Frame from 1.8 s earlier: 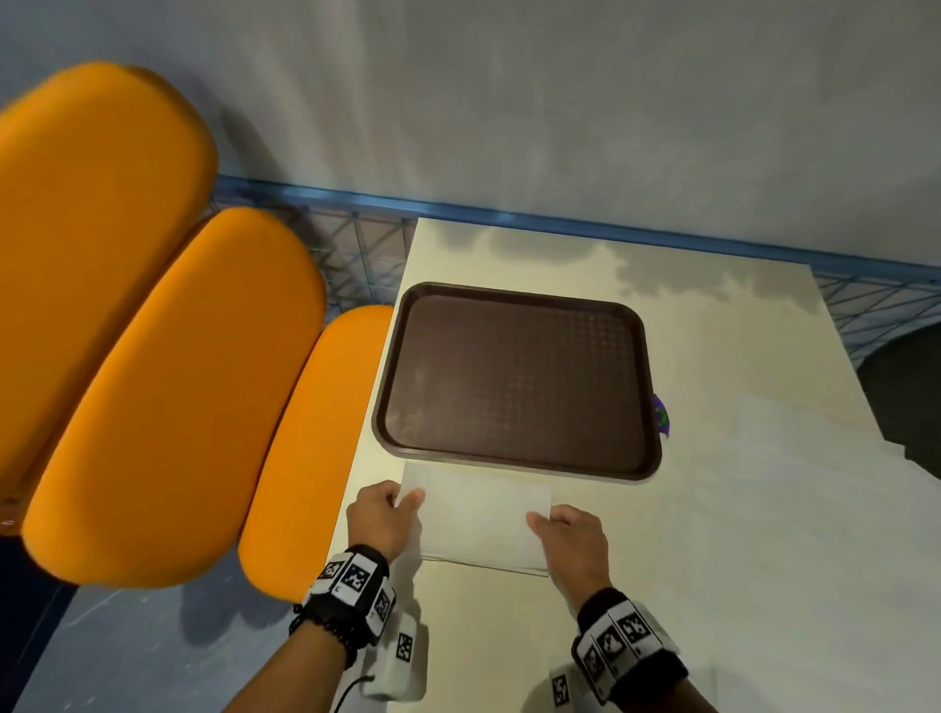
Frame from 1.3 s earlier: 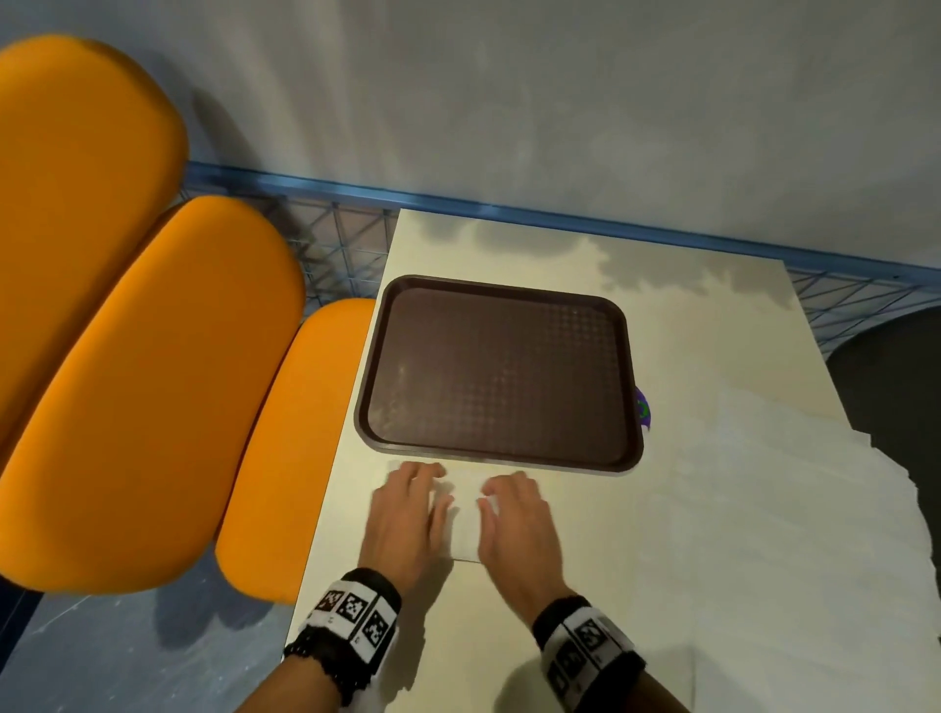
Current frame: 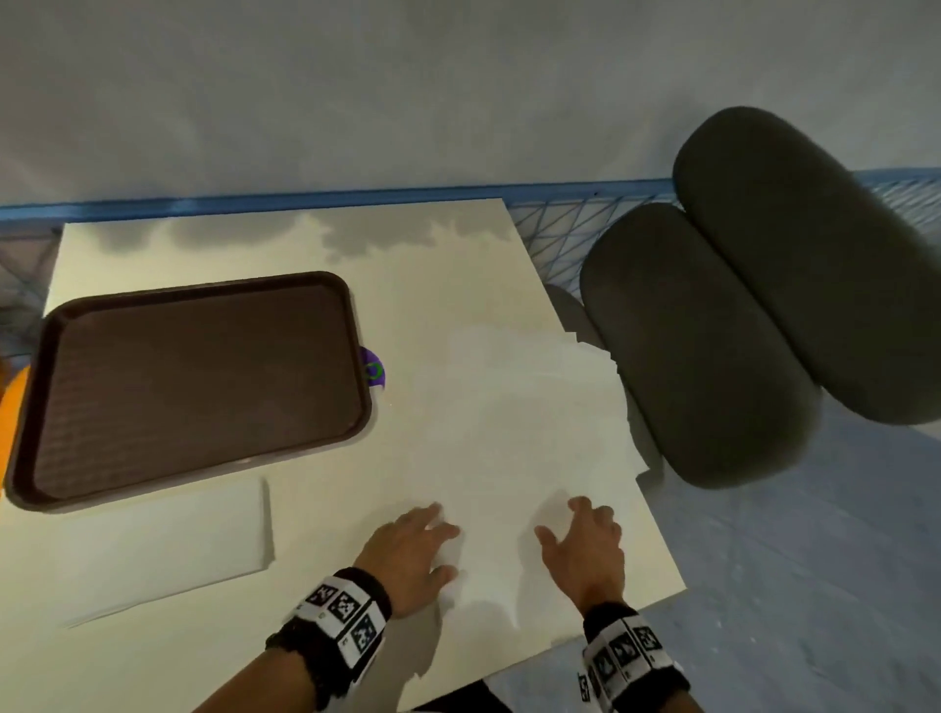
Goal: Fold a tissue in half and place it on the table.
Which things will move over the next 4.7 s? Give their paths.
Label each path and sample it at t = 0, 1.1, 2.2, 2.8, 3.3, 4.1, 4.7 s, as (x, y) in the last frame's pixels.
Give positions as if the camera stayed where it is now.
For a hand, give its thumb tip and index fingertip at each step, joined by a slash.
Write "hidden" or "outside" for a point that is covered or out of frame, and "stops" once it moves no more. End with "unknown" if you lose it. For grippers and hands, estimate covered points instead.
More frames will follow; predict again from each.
white paper tissue: (500, 537) (458, 508) (313, 555) (259, 559) (236, 637) (138, 598) (163, 546)
left hand: (454, 565)/(457, 523) (372, 496)/(394, 478) (301, 510)/(311, 466) (267, 496)/(269, 502) (244, 568)/(250, 545) (74, 585)/(87, 584) (88, 533)/(57, 561)
right hand: (539, 528)/(567, 506) (544, 471)/(531, 450) (456, 462)/(430, 460) (347, 519)/(358, 542) (319, 589)/(358, 604) (199, 571)/(205, 574) (238, 519)/(251, 535)

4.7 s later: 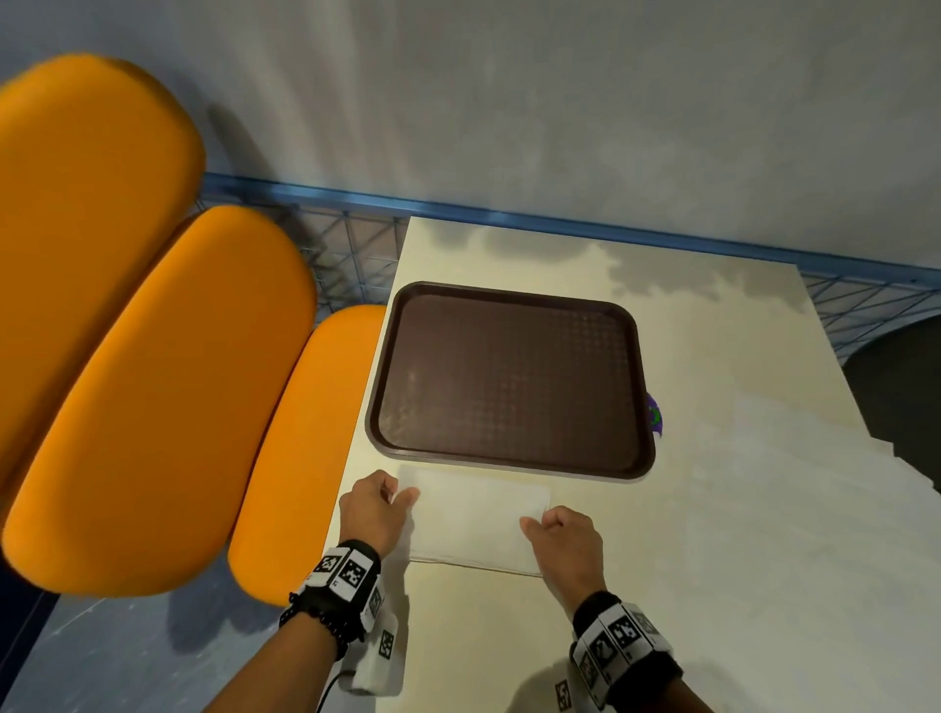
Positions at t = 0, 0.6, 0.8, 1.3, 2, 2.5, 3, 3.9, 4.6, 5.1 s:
white paper tissue: hidden hidden hidden hidden (752, 609) (762, 596) (802, 628) (828, 584) (870, 660) (871, 646)
left hand: (413, 483)/(396, 500) (459, 520)/(457, 472) (474, 524)/(453, 471) (549, 552)/(535, 529) (696, 587)/(671, 587) (732, 561)/(712, 541) (803, 609)/(794, 567) (759, 538)/(763, 527) (936, 671)/(832, 595) outside
right hand: (524, 518)/(539, 540) (462, 532)/(480, 482) (468, 537)/(510, 484) (656, 567)/(662, 586) (808, 640)/(822, 611) (852, 628)/(903, 588) (860, 618)/(817, 469) (919, 551)/(910, 546) (906, 577)/(864, 568) outside/(921, 681)

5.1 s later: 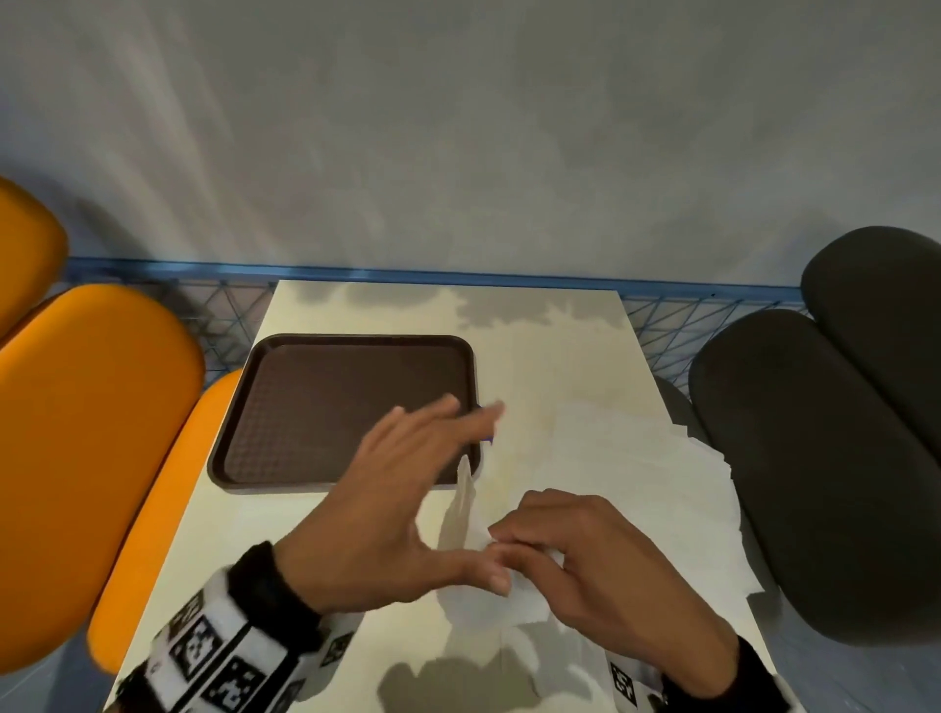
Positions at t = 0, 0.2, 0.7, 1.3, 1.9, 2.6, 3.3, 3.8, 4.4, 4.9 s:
white paper tissue: (473, 544) (465, 577) (459, 547) (338, 604) (300, 540) (307, 532) stops
white paper tissue: hidden hidden hidden hidden hidden hidden hidden (598, 615) (631, 593) (524, 568)
left hand: (511, 583)/(511, 431) (519, 549)/(514, 505) (475, 544)/(463, 540) (320, 554)/(323, 552) (249, 520)/(233, 542) (292, 530)/(299, 498) (340, 532)/(335, 510) (580, 592)/(560, 562) (605, 582)/(597, 572) (429, 478)/(466, 494)
right hand: (497, 539)/(501, 562) (503, 529)/(510, 556) (509, 574)/(509, 522) (357, 582)/(415, 581) (351, 528)/(357, 546) (293, 547)/(295, 509) (377, 517)/(387, 508) (616, 653)/(631, 609) (666, 593)/(681, 577) (564, 550)/(545, 539)

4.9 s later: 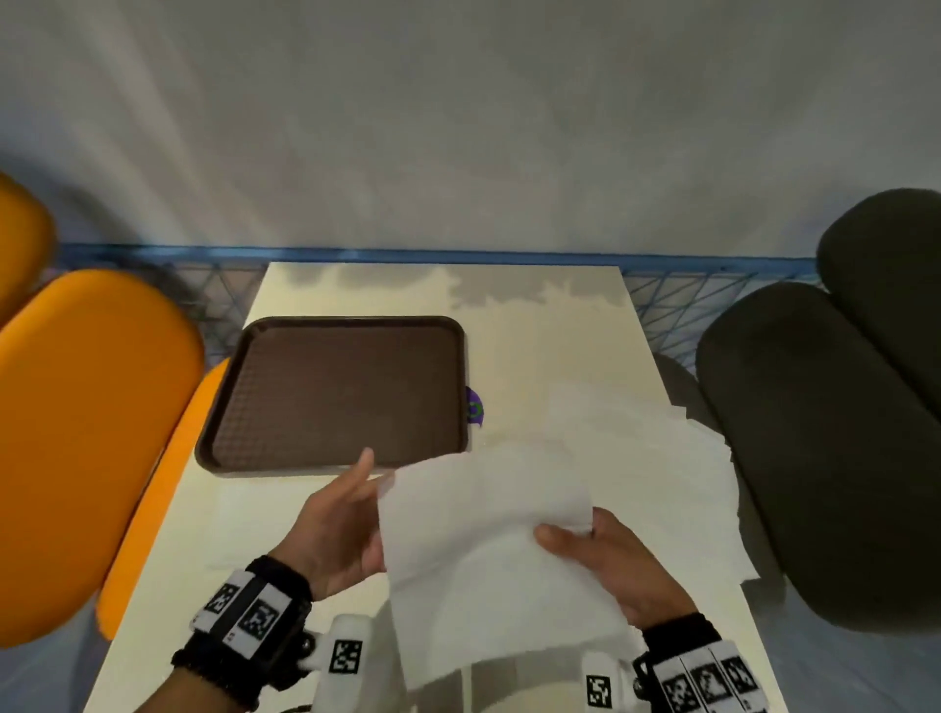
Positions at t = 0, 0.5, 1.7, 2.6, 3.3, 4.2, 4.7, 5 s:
white paper tissue: (493, 556) (432, 537) (400, 539) (326, 548) (270, 566) (289, 523) stops
left hand: (385, 464)/(434, 480) (364, 481)/(387, 463) (367, 491)/(382, 456) (342, 533)/(340, 534) (229, 508)/(240, 520) (228, 485)/(211, 486) (283, 531)/(277, 485) (304, 522)/(291, 479)
right hand: (535, 537)/(520, 525) (507, 502)/(493, 492) (517, 524)/(485, 505) (435, 593)/(438, 547) (309, 559)/(331, 568) (347, 497)/(364, 502) (288, 539)/(335, 483) (312, 517)/(350, 478)

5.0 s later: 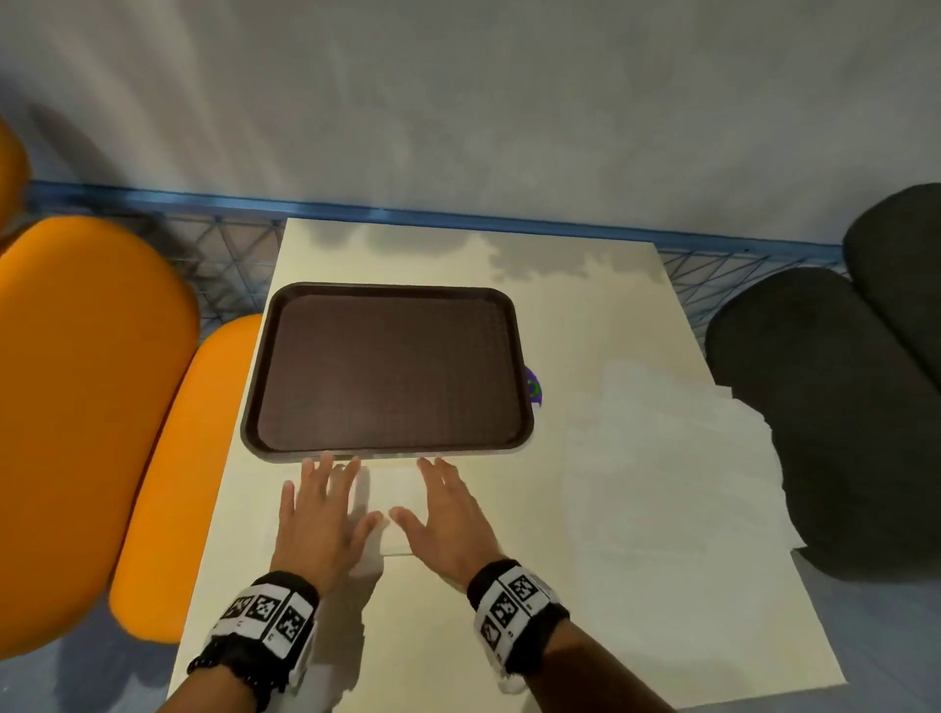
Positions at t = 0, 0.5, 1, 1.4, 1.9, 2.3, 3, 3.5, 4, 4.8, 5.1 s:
white paper tissue: hidden (619, 557) (642, 548) (757, 541) (678, 511) (633, 477) (593, 547) (549, 540) (489, 627) (365, 514) (361, 511)
left hand: (382, 510)/(359, 464) (573, 544)/(549, 526) (592, 578)/(572, 548) (683, 516)/(644, 533) (628, 473)/(621, 464) (569, 483)/(566, 439) (606, 507)/(621, 469) (587, 479)/(578, 485) (509, 543)/(501, 542) (299, 502)/(289, 524) (295, 499)/(281, 523)
right hand: (398, 506)/(425, 463) (678, 573)/(689, 565) (687, 548)/(687, 554) (792, 522)/(785, 499) (779, 500)/(747, 456) (710, 488)/(719, 480) (597, 509)/(570, 468) (604, 533)/(606, 555) (527, 598)/(547, 606) (417, 502)/(418, 515) (417, 495)/(431, 515)

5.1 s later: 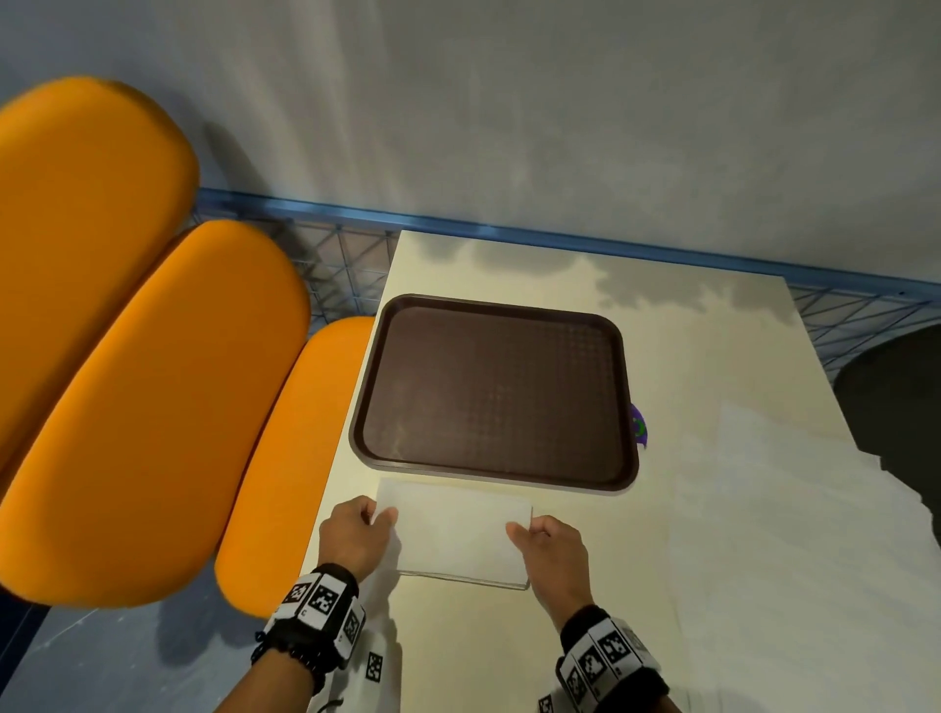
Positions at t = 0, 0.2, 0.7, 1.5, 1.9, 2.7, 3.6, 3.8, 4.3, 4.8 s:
white paper tissue: (454, 532) (454, 532) (473, 546) stops
white paper tissue: hidden hidden hidden hidden hidden (763, 543) (926, 630) (886, 649) (847, 648) (881, 670)
left hand: (391, 508)/(378, 531) (391, 505)/(379, 526) (438, 530)/(443, 485) (475, 551)/(444, 483) (698, 616)/(679, 587) (692, 629)/(687, 574) (822, 570)/(814, 539) (772, 563)/(779, 532) (709, 528)/(717, 519) (865, 641)/(870, 599)
right hand: (510, 525)/(525, 550) (508, 519)/(520, 542) (443, 545)/(434, 501) (530, 537)/(539, 511) (829, 601)/(818, 609) (820, 501)/(823, 501) outside/(932, 557) outside/(918, 592) (923, 623)/outside (884, 647)/(847, 578)

